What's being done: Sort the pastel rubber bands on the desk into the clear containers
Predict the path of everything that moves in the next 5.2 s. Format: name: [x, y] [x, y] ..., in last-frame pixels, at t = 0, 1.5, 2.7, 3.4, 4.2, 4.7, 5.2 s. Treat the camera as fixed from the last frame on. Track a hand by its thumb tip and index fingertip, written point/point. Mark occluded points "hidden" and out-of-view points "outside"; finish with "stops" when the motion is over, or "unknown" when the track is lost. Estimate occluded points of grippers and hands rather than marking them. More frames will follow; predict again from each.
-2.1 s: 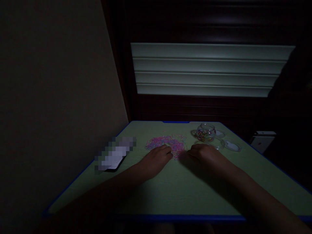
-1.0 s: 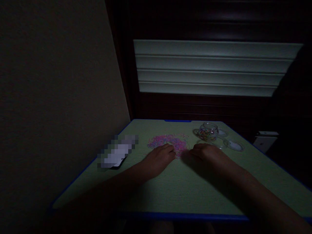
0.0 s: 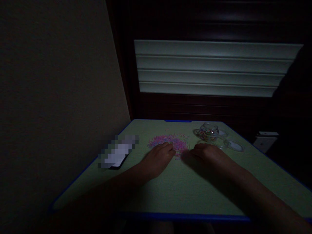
small pink rubber band: [175, 151] [183, 153] [205, 136] [219, 134] [219, 135] hidden hidden
left hand: [172, 155]/[172, 157] [179, 159]/[177, 161] stops
right hand: [194, 156]/[193, 160] [189, 159]/[187, 161] [210, 142]/[205, 137] [225, 138]/[222, 138] [226, 139]/[221, 139] [224, 139]/[220, 139] [213, 141]/[209, 139]

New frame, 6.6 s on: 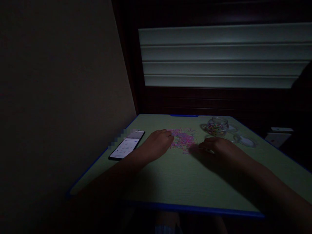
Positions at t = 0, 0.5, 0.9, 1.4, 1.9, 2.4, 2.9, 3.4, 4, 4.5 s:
small pink rubber band: hidden hidden hidden hidden hidden hidden hidden [175, 138] [186, 144] [193, 147]
left hand: [171, 142]/[171, 144] [168, 141]/[169, 144] [168, 145]/[168, 147] [168, 146]/[166, 149] [168, 144]/[167, 147] [169, 142]/[168, 146] [173, 140]/[172, 142] [175, 140]/[174, 141] [184, 147]/[184, 147] [189, 152]/[187, 151]
right hand: [200, 151]/[201, 154] [199, 151]/[200, 153] [200, 151]/[201, 154] [200, 151]/[200, 154] [200, 151]/[201, 154] [199, 150]/[202, 155] [200, 151]/[202, 154] [200, 150]/[201, 154] [200, 149]/[194, 144] [197, 152]/[193, 152]

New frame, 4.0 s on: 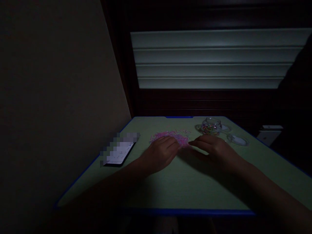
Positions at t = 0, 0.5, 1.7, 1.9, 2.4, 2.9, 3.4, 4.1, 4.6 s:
small pink rubber band: [180, 146] [187, 149] [212, 129] [221, 128] [223, 129] hidden hidden hidden hidden
left hand: [179, 150]/[179, 149] [183, 154]/[182, 154] [180, 153]/[180, 153] [180, 153]/[180, 154] [180, 153]/[179, 154] [179, 153]/[179, 154] [174, 148]/[173, 151] [168, 166]/[163, 161] [165, 161]/[164, 160]
right hand: [194, 151]/[189, 146] [191, 154]/[188, 154] [218, 135]/[214, 134] [226, 132]/[222, 133] [230, 132]/[225, 134] [222, 132]/[219, 133] [196, 151]/[196, 154] stops

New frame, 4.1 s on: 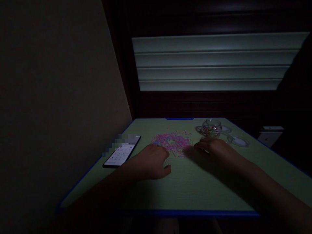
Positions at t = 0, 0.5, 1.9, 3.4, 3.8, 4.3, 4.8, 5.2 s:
small pastel rubber band: [166, 163] [167, 160] [175, 144] [187, 149] [188, 149] [196, 143] [214, 128] [222, 130]
left hand: [169, 167]/[164, 162] [166, 163]/[165, 161] [170, 152]/[173, 153] [179, 155]/[182, 154] stops
right hand: [198, 150]/[197, 153] [197, 150]/[196, 153] [197, 150]/[195, 152] [193, 153]/[190, 154] [194, 153]/[191, 154] [202, 145]/[199, 147] [219, 133]/[216, 133] [227, 134]/[224, 135]

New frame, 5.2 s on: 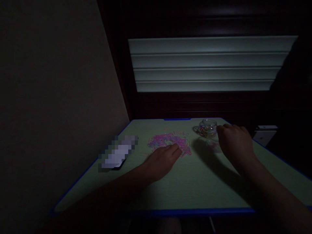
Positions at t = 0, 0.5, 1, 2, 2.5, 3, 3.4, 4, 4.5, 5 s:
small pink rubber band: hidden hidden hidden hidden hidden [176, 153] [177, 148] [182, 148] stops
left hand: [174, 156]/[179, 155] [174, 156]/[178, 156] [172, 154]/[176, 155] [170, 156]/[173, 159] [170, 158]/[171, 160] [171, 157]/[172, 159] [175, 151]/[177, 153] [177, 148]/[180, 151] stops
right hand: [223, 133]/[220, 135] [222, 134]/[220, 136] [196, 149]/[196, 153] [195, 150]/[195, 154] [194, 150]/[194, 154] [194, 150]/[194, 154] [193, 151]/[193, 154] [187, 156]/[187, 156] [183, 161]/[187, 158] [187, 153]/[186, 153]

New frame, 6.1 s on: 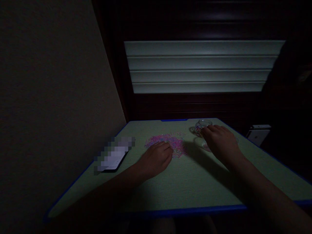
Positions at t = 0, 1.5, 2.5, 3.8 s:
left hand: [171, 153]/[172, 155] [162, 147]/[163, 148] [142, 162]/[141, 162] [157, 148]/[161, 151]
right hand: [206, 136]/[203, 135] [193, 148]/[191, 151] stops

